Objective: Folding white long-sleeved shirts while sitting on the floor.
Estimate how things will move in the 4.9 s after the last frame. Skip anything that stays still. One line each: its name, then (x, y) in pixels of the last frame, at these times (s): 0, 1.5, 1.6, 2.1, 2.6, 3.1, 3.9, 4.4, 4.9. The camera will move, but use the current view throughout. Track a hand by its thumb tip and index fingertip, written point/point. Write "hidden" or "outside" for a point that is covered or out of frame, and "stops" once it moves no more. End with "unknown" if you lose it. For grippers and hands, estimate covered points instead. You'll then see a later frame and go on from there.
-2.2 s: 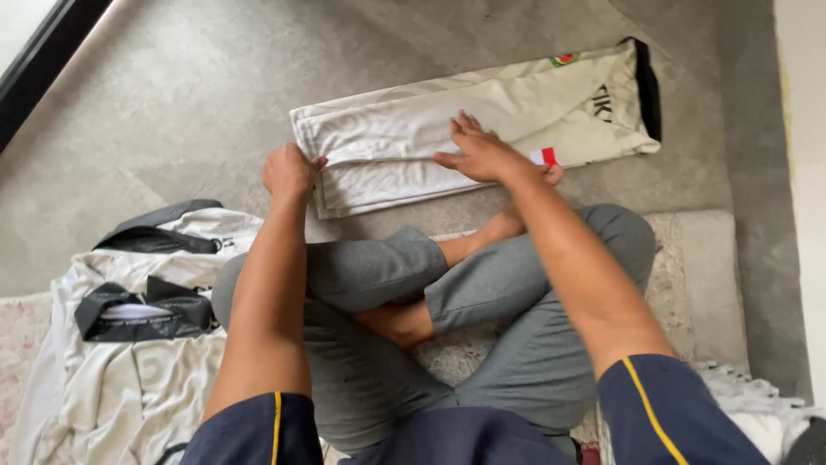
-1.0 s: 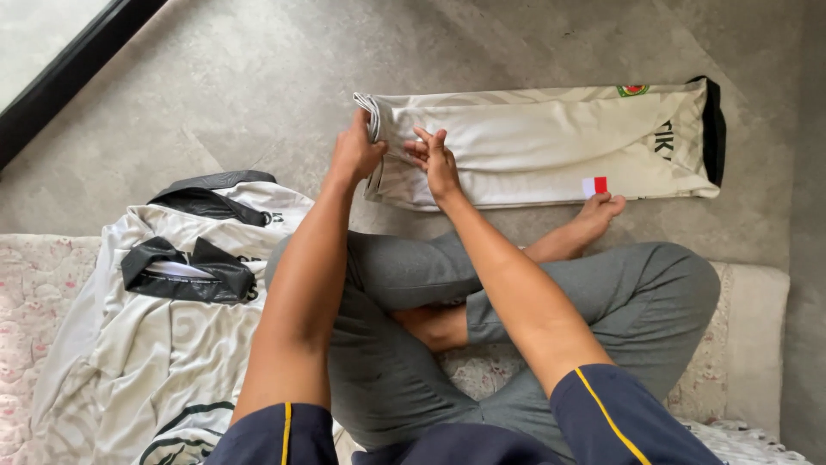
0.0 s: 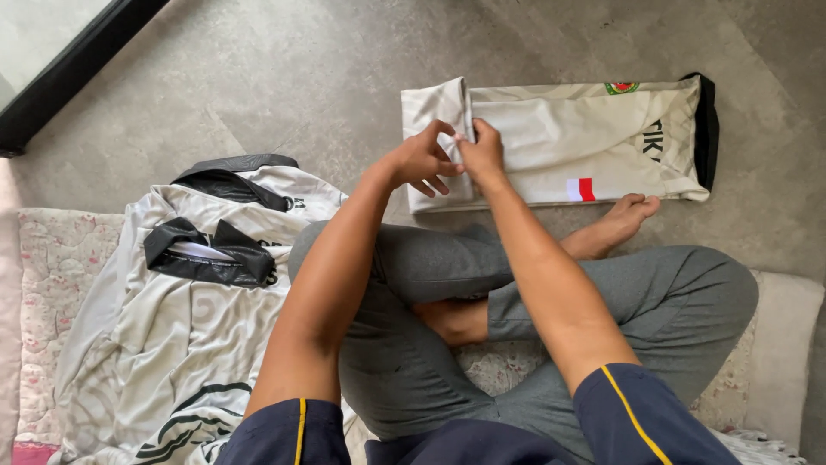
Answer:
white polo shirt with black collar: (558, 143) (573, 137) (571, 137) (580, 142) stops
left hand: (462, 170)/(450, 137) (445, 151)/(426, 143) (443, 152)/(422, 142) (447, 147)/(430, 143) (454, 139)/(433, 139) (450, 144)/(425, 124) (451, 133)/(445, 89) (448, 156)/(427, 143) (442, 138)/(431, 136)
right hand: (455, 140)/(458, 127) (520, 171)/(544, 142) (521, 171)/(541, 145) (536, 147)/(546, 134) (530, 145)/(541, 131) (512, 138)/(535, 111) (480, 152)/(509, 119) (517, 151)/(539, 132) (528, 142)/(542, 125)

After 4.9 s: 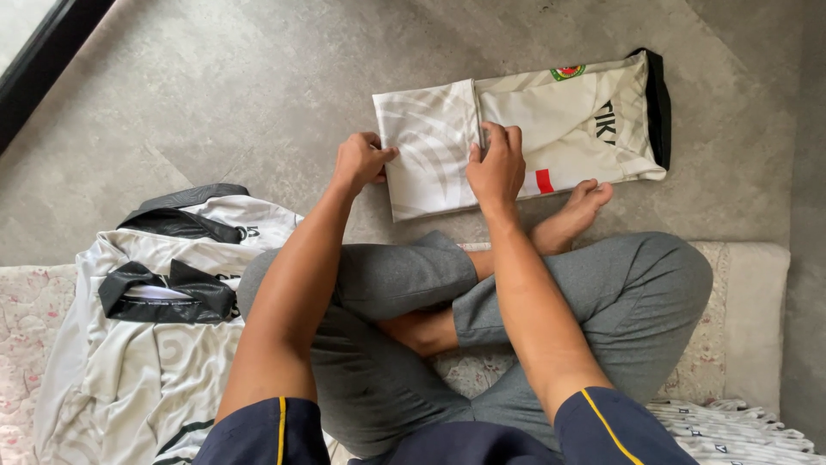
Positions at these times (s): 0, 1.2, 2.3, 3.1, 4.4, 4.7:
white polo shirt with black collar: (521, 134) (425, 144) (431, 155) (447, 153) (428, 154) (427, 151)
left hand: (390, 152)/(381, 151) (320, 134)/(314, 130) (380, 154)/(368, 145) (384, 146)/(381, 145) (403, 148)/(373, 141) (398, 147)/(365, 137)
right hand: (472, 147)/(483, 128) (318, 129)/(329, 123) (460, 145)/(466, 141) (502, 142)/(505, 139) (488, 135)/(487, 137) (486, 132)/(492, 130)

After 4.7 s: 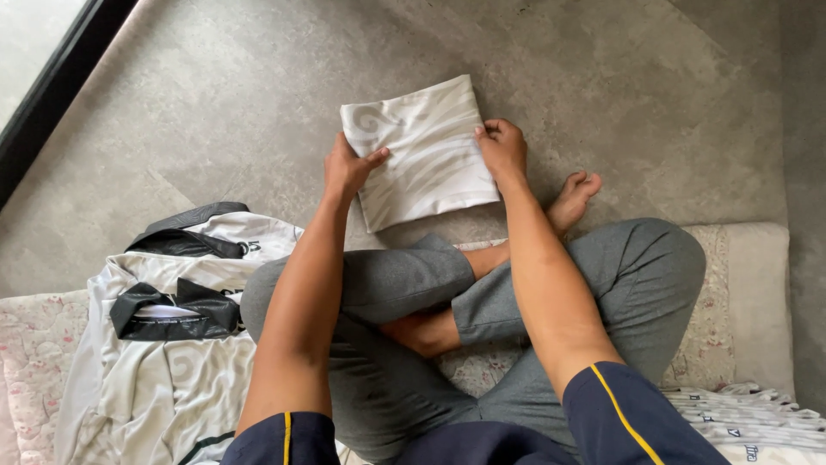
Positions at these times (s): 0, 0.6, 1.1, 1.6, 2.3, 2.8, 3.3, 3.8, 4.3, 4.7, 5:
white polo shirt with black collar: (421, 152) (410, 152) (419, 152) (412, 150) (412, 150) (412, 150) (423, 144) (446, 133) (443, 128) (438, 128) (414, 136)
left hand: (390, 151)/(358, 143) (374, 149)/(352, 147) (388, 144)/(354, 108) (427, 152)/(401, 99) (485, 137)/(472, 82) (493, 131)/(467, 71) (426, 179)/(391, 133) (429, 179)/(399, 129) (447, 201)/(451, 145) (431, 206)/(433, 155) (431, 214)/(420, 164)
right hand: (477, 131)/(482, 128) (422, 166)/(432, 133) (422, 167)/(441, 128) (418, 166)/(439, 125) (439, 155)/(445, 117) (422, 164)/(449, 119) (427, 165)/(443, 126) (451, 147)/(469, 107) (469, 131)/(484, 100) (503, 169)/(528, 146) (476, 181)/(500, 161)

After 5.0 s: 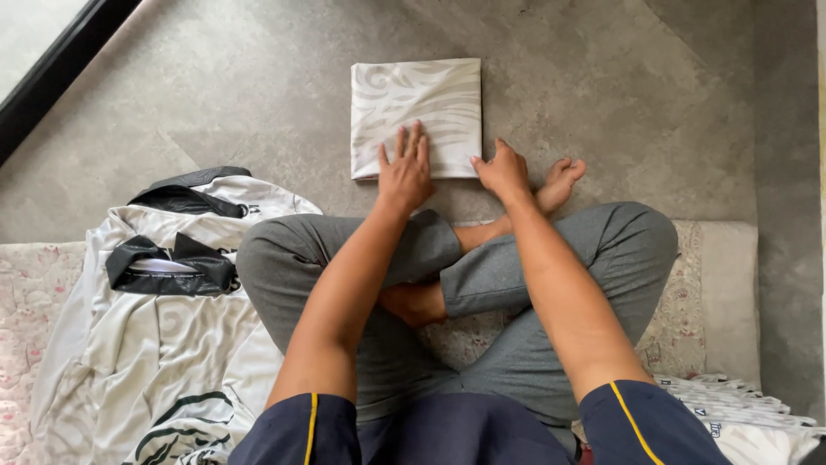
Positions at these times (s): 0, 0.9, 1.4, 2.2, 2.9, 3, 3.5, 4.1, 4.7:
white polo shirt with black collar: (416, 119) (414, 119) (421, 121) (411, 122) (448, 123) (454, 137) (448, 168) (444, 184) (443, 181)
left hand: (428, 190)/(421, 140) (440, 156)/(446, 152) (430, 170)/(437, 158) (397, 139)/(400, 136) (396, 135)/(385, 124) (399, 141)/(388, 132) (397, 131)/(391, 134) (391, 136)/(388, 143) (389, 142)/(384, 138)
right hand: (474, 160)/(498, 145) (463, 142)/(480, 139) (486, 141)/(473, 112) (496, 155)/(482, 126) (521, 125)/(522, 127) (534, 126)/(537, 139) (522, 117)/(524, 137) (511, 122)/(508, 126) (501, 131)/(506, 120)

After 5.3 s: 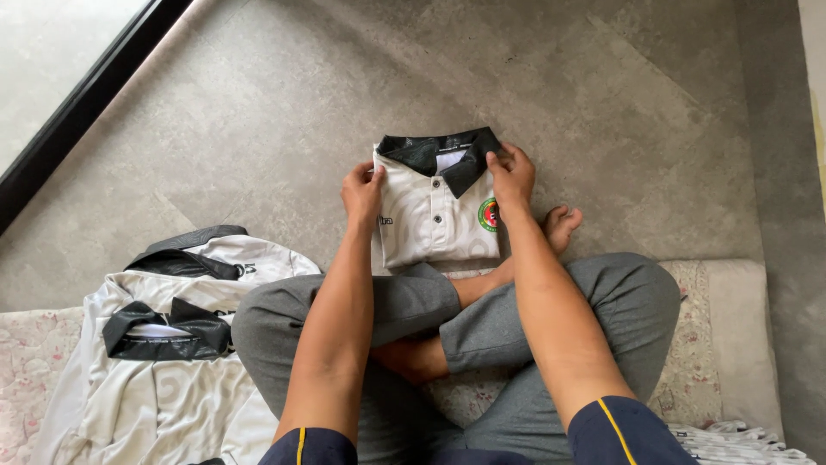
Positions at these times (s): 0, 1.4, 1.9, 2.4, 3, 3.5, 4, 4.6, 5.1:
left hand: (382, 169)/(377, 165) (418, 186)/(412, 168) (425, 182)/(419, 181) (410, 184)/(412, 178) (391, 180)/(377, 185) (387, 166)/(377, 181) (381, 159)/(382, 180) (384, 168)/(376, 189) (384, 170)/(376, 188)
right hand: (487, 156)/(499, 145) (437, 193)/(432, 181) (438, 192)/(430, 173) (437, 195)/(427, 178) (477, 170)/(496, 162) (475, 157)/(489, 164) (474, 154)/(475, 162) (474, 157)/(485, 156) (481, 157)/(485, 164)

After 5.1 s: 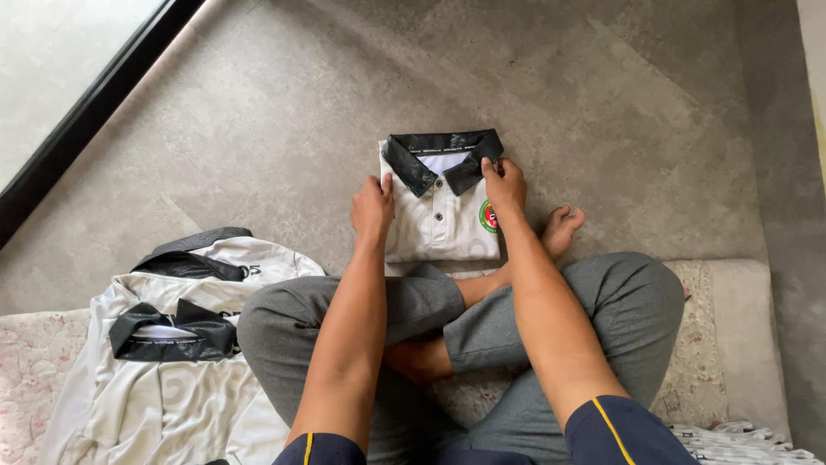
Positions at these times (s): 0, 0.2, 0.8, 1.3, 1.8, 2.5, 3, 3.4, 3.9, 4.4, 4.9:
white polo shirt with black collar: (440, 196) (439, 197) (438, 194) (448, 189) (570, 208) outside outside outside outside outside outside
left hand: (388, 175)/(381, 192) (390, 178)/(381, 195) (384, 177)/(379, 187) (394, 164)/(396, 173) (504, 172)/(510, 153) outside/(727, 460) outside outside/(631, 458) outside/(568, 439) outside outside
right hand: (485, 162)/(489, 169) (482, 166)/(488, 176) (481, 166)/(487, 179) (497, 164)/(495, 164) (653, 201)/(647, 184) outside outside outside outside outside outside

